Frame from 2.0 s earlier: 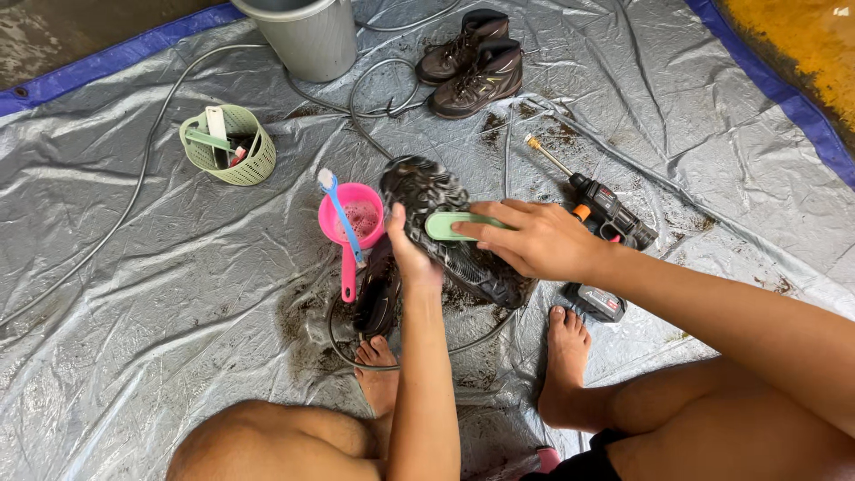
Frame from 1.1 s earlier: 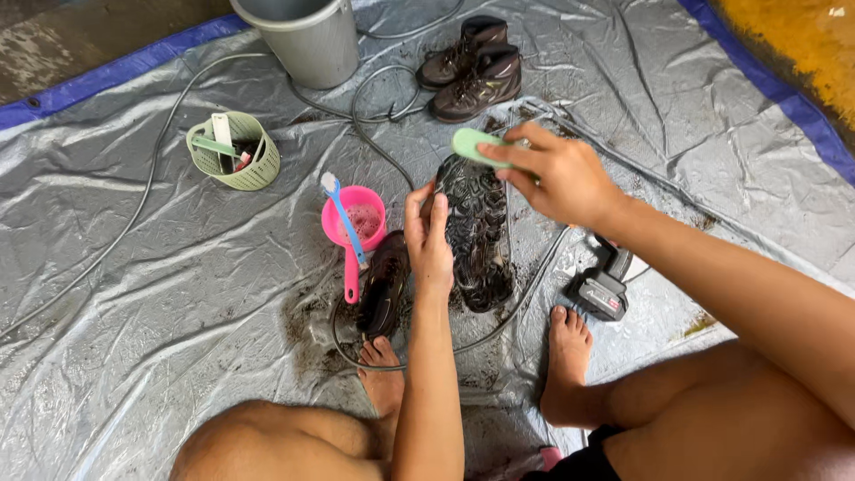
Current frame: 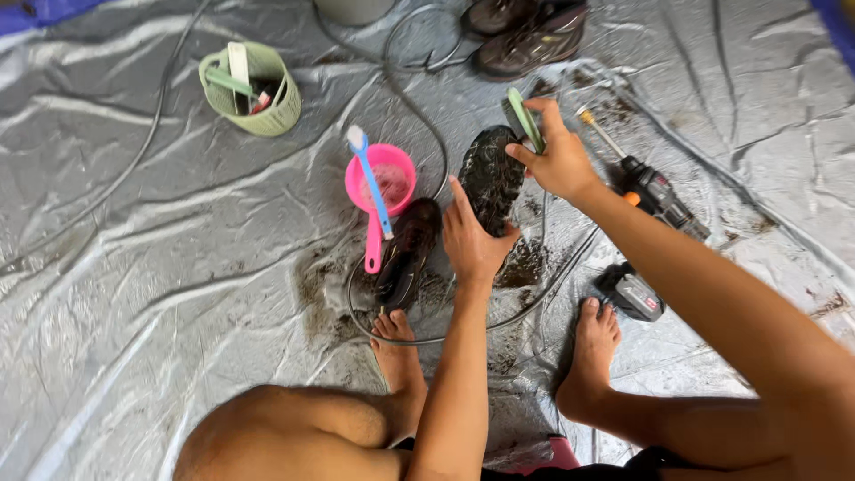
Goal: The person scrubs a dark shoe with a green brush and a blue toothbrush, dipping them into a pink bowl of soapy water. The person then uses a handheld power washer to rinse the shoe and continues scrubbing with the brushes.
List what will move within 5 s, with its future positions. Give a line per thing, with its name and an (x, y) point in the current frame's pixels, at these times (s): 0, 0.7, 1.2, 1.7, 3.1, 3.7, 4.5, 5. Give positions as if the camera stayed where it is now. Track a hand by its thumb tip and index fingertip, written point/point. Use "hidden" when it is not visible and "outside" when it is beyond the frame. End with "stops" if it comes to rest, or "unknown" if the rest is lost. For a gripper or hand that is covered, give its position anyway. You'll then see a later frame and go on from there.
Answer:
dark shoe with treaded sole: (490, 180) (476, 207) (478, 203) (472, 201) (485, 200) (481, 205) (492, 206) (496, 202)
green scrub brush: (526, 120) (477, 189) (524, 172) (515, 203) (517, 229) stops
blue toothbrush: (371, 183) (371, 183) (371, 183) (371, 183) (404, 192) (517, 180) (527, 250) (530, 249)
left hand: (506, 226)/(449, 177) (491, 229)/(440, 196) (496, 228)/(443, 198) (494, 229)/(438, 201) (486, 240)/(461, 224) (512, 259)/(454, 215) (506, 262)/(463, 221) (509, 261)/(465, 217)
right hand: (509, 149)/(525, 107) (473, 207)/(471, 185) (514, 186)/(523, 164) (515, 217)/(526, 209) (417, 199)/(422, 196) (530, 203)/(526, 195) (548, 256)/(548, 254) (554, 254)/(554, 252)

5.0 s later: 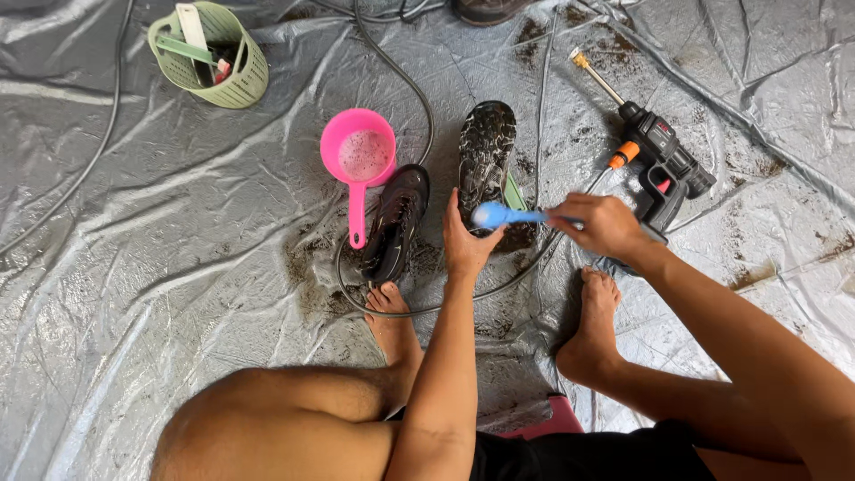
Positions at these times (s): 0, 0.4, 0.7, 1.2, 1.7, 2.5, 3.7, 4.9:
dark shoe with treaded sole: (486, 167) (488, 175) (487, 169) (484, 175) (491, 184) (482, 187) (474, 216) (484, 227)
blue toothbrush: (524, 216) (527, 205) (523, 179) (511, 157) (521, 124) (513, 175) (509, 155) (393, 149)
left hand: (503, 230)/(454, 187) (504, 227)/(455, 187) (501, 222)/(453, 183) (499, 221)/(450, 189) (505, 232)/(469, 193) (509, 232)/(464, 203) (468, 220)/(442, 198) (460, 218)/(446, 215)
right hand: (551, 219)/(550, 217) (548, 212)/(543, 207) (545, 194)/(538, 188) (529, 162)/(528, 160) (536, 137)/(533, 133) (536, 182)/(533, 177) (518, 178)/(522, 184) (477, 122)/(481, 123)

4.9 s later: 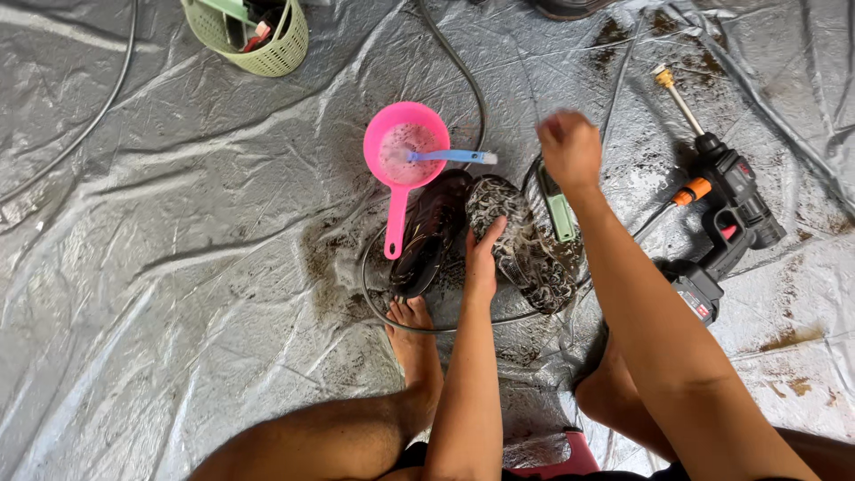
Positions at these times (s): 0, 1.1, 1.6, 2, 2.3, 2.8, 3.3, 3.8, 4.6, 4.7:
dark shoe with treaded sole: (521, 243) (538, 255) (547, 264) (540, 263) (526, 217) (524, 214) (524, 213) (528, 213) (534, 221) (528, 224)
green scrub brush: (556, 207) (563, 182) (566, 205) (548, 225) (563, 172) (563, 158) (564, 152) (569, 141) (573, 157) (538, 188)
left hand: (498, 231)/(479, 223) (547, 215)/(506, 181) (548, 224)/(513, 188) (542, 227)/(508, 193) (527, 184)/(498, 150) (517, 183)/(493, 152) (517, 184)/(494, 153) (525, 186)/(499, 159) stops
right hand: (533, 131)/(537, 132) (553, 190)/(548, 176) (563, 213)/(555, 205) (554, 218)/(544, 213) (557, 186)/(553, 176) (552, 173)/(542, 172) (555, 169)/(543, 165) (557, 153)/(543, 159) (558, 177)/(550, 170) (545, 177)/(536, 173)

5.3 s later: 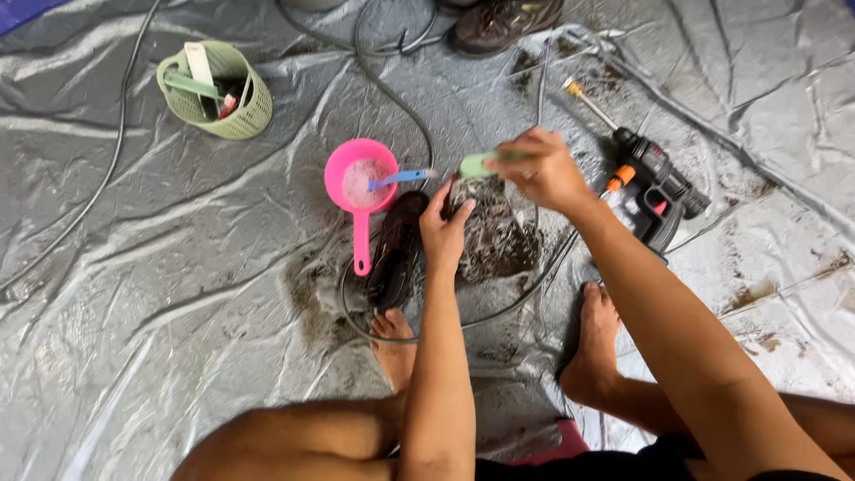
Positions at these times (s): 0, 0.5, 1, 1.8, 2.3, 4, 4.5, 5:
dark shoe with treaded sole: (484, 224) (481, 219) (468, 225) (517, 221) (476, 214) (453, 226) (460, 234) (459, 228)
green scrub brush: (496, 163) (503, 154) (473, 201) (537, 206) (481, 183) (461, 192) stops
black handheld power washer: (657, 179) (657, 179) (657, 179) (648, 188) (651, 145) (575, 85) (627, 103) (672, 118)
left hand: (470, 196)/(450, 174) (469, 198)/(448, 178) (457, 184)/(442, 169) (531, 189)/(509, 166) (456, 167)/(436, 151) (432, 178)/(413, 166) (437, 183)/(423, 172) (431, 181)/(423, 171)
right hand: (492, 178)/(482, 175) (504, 174)/(491, 173) (493, 213)/(486, 193) (639, 232)/(676, 222) (643, 187)/(653, 175) (709, 127)/(715, 113) unknown

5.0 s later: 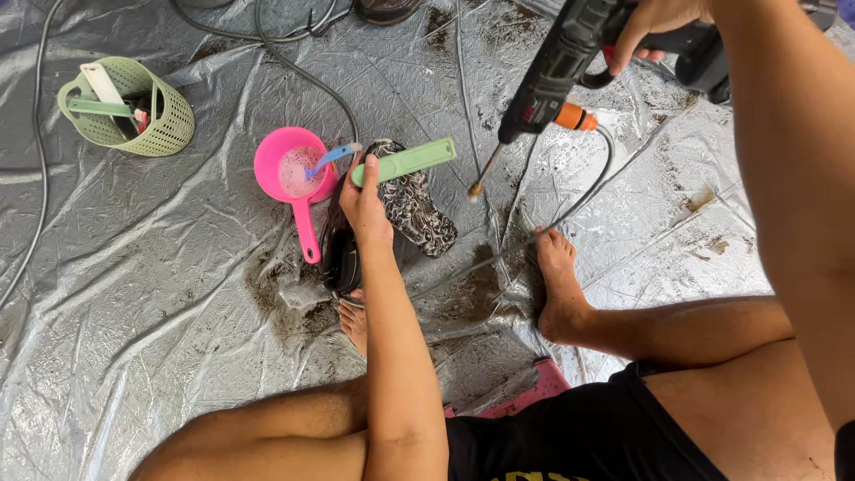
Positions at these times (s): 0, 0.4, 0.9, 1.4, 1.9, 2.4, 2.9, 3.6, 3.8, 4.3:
dark shoe with treaded sole: (410, 200) (415, 206) (420, 197) (430, 203) (422, 203) (425, 206) (432, 197) (447, 207) stops
green scrub brush: (403, 162) (408, 160) (416, 157) (424, 157) (405, 158) (417, 153) (435, 136) (437, 150) (439, 164) (449, 150)
black handheld power washer: (581, 47) (594, 95) (597, 144) stops
left hand: (370, 159)/(362, 151) (378, 153)/(373, 151) (390, 148)/(382, 148) (414, 140)/(404, 137) (405, 161)/(381, 146) (406, 172)/(377, 156) (415, 160)/(393, 140) (438, 176)/(416, 155) (444, 180)/(424, 161) (445, 178)/(423, 159)
right hand: (612, 77)/(610, 59) (592, 119)/(603, 125) (594, 165)/(617, 174) (436, 168)/(440, 153) (419, 172)/(410, 158) (426, 159)/(422, 149) (443, 150)/(434, 124) (444, 156)/(439, 136) (444, 164)/(440, 143) (452, 160)/(447, 140)

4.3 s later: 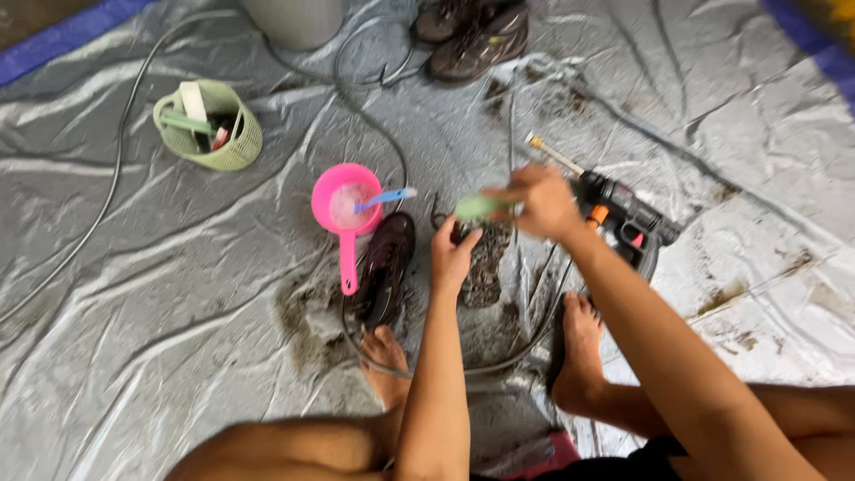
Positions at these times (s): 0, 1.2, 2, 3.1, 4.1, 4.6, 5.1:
green scrub brush: (489, 204) (504, 196) (475, 216) (467, 233) (483, 210) (510, 195) (500, 191)
left hand: (479, 228)/(460, 208) (482, 234)/(465, 208) (473, 233)/(456, 202) (471, 240)/(452, 194) (470, 244)/(453, 194) (472, 243)/(455, 192) (475, 224)/(457, 183)
right hand: (490, 213)/(488, 194) (499, 211)/(500, 192) (481, 219)/(471, 200) (472, 233)/(473, 219) (477, 233)/(484, 221) (506, 211)/(506, 193) (495, 206)/(495, 183)

